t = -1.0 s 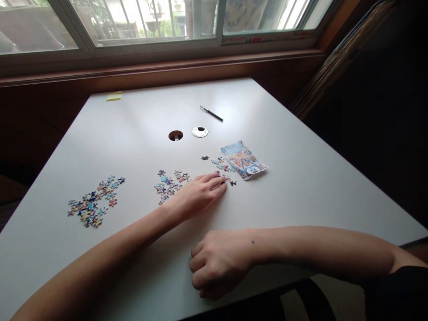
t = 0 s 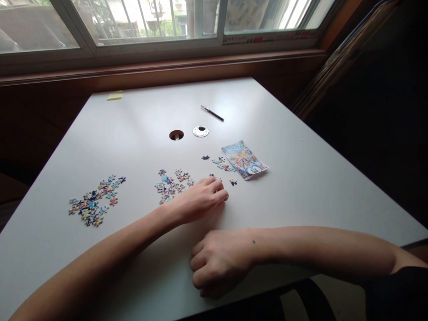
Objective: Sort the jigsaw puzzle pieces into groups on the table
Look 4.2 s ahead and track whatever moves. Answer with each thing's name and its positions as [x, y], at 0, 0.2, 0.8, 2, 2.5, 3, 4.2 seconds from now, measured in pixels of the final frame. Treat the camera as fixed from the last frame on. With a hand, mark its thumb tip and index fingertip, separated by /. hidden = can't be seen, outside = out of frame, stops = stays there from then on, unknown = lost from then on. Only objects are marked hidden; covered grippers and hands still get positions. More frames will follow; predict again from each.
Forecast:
dark multicolored puzzle piece: hidden hidden hidden [208, 215] [201, 168] [179, 163] [171, 168]
left hand: [222, 199]/[222, 201] [222, 200]/[221, 202] [218, 206]/[219, 206] [214, 238]/[203, 208] [203, 175]/[201, 170] [182, 161]/[185, 160] [209, 181]/[212, 180]

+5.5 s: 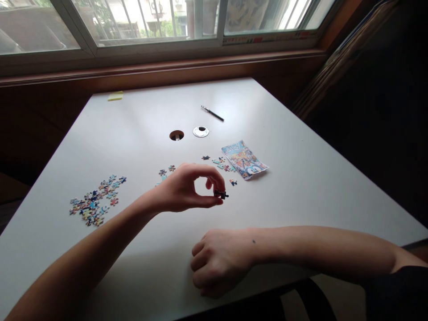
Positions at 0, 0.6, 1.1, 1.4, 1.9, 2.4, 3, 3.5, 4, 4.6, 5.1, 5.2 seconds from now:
navy patterned puzzle piece: [221, 194] [186, 162] [185, 167] stops
pale multicolored puzzle piece: [219, 180] [219, 180] [219, 180] [219, 181] [214, 192] [222, 199] [194, 158] [192, 172] stops
orange and navy puzzle piece: [233, 183] [233, 183] [233, 183] [233, 183] [233, 183] [233, 183] [233, 183] [233, 183] [235, 183] [215, 192] stops
left hand: [223, 202]/[222, 195] [186, 164]/[188, 162] [190, 169]/[196, 168] [214, 189]/[221, 193] [211, 192]/[220, 195] [225, 212]/[224, 196] [199, 165]/[197, 159] [193, 175]/[196, 174] [223, 204]/[240, 191] [215, 190]/[214, 196] [214, 191]/[213, 191] [214, 192]/[215, 192]

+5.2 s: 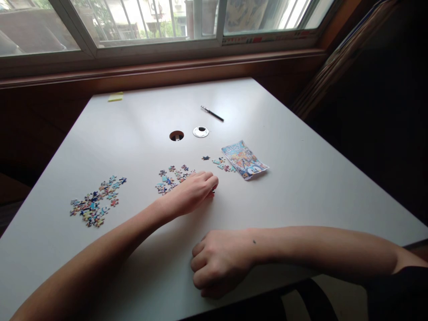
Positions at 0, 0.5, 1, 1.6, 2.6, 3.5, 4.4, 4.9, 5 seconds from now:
orange and navy puzzle piece: [213, 191] [224, 199] [193, 145] [179, 162] hidden hidden [180, 165] stops
dark navy puzzle piece: [206, 158] [206, 158] [206, 158] [206, 158] [202, 176] [211, 177] [200, 186] [196, 189] [196, 189]
light blue puzzle piece: [216, 161] [216, 161] [216, 161] [216, 161] [216, 161] [216, 161] [217, 162] [206, 173] [211, 178]
left hand: [214, 193]/[215, 192] [229, 210]/[227, 199] [198, 156]/[197, 148] [177, 161]/[181, 161] [201, 177]/[204, 179] [211, 182]/[213, 180] [211, 178]/[220, 171] [205, 177]/[208, 176] [211, 178]/[211, 177]

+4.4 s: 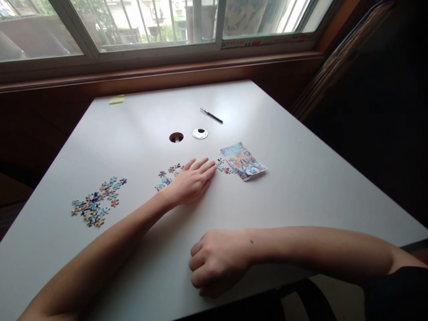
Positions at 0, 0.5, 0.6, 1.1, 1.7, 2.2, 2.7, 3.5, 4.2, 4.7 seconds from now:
light blue puzzle piece: [215, 163] [204, 174] [208, 178] [206, 169] [198, 177] hidden hidden [196, 178] stops
turquoise puzzle piece: [220, 168] [220, 168] [220, 168] [220, 168] [220, 168] [213, 179] [216, 179] [199, 170] hidden hidden
brown and white puzzle piece: [220, 160] [220, 160] [220, 160] [220, 160] [220, 160] [220, 160] [220, 160] [220, 160] [222, 161] [213, 171]
left hand: [209, 178]/[218, 172] [203, 177]/[206, 177] [209, 179]/[209, 178] [206, 169]/[209, 167] [198, 176]/[201, 182] [211, 179]/[219, 179] [215, 182]/[216, 179] [199, 168]/[201, 167] [216, 166]/[221, 168] [212, 171]/[214, 173]

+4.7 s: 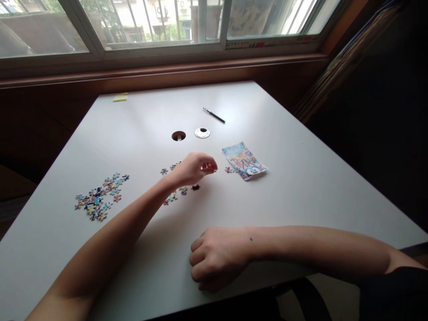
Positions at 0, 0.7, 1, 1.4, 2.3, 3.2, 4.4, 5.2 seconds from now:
brown and white puzzle piece: [215, 169] [207, 163] [192, 159] [189, 161] hidden hidden [190, 162] hidden
red patterned puzzle piece: [228, 169] [228, 169] [228, 169] [228, 169] [219, 178] [203, 179] hidden hidden
teal and yellow puzzle piece: [233, 171] [233, 171] [233, 171] [233, 171] [233, 171] [233, 171] [233, 171] [214, 175]
left hand: [214, 169]/[216, 171] [207, 162]/[208, 160] [193, 156]/[194, 157] [192, 157]/[197, 159] [221, 175]/[222, 173] [205, 173]/[209, 176] [224, 182]/[231, 173] [213, 175]/[216, 176]

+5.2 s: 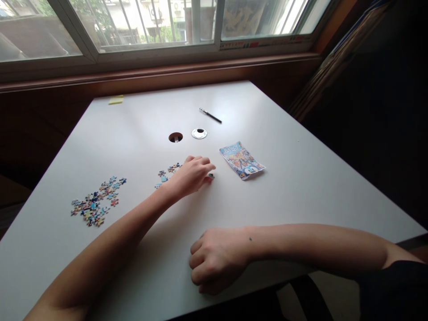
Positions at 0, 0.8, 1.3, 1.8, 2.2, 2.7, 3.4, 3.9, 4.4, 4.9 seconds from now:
left hand: [210, 177]/[213, 177] [208, 175]/[208, 177] [184, 158]/[178, 169] [149, 194]/[155, 194] [141, 195]/[146, 198] [143, 196]/[149, 200] [144, 190]/[151, 190] [145, 189]/[152, 189] [150, 188]/[158, 182] [150, 182]/[157, 181]
right hand: [200, 296]/[209, 278] [200, 296]/[211, 277] [200, 297]/[212, 277] [191, 260]/[204, 253] [216, 172]/[212, 171] [207, 181]/[206, 179] [209, 177]/[208, 175] [208, 177]/[210, 177] [209, 171]/[207, 174] [211, 170]/[211, 173]

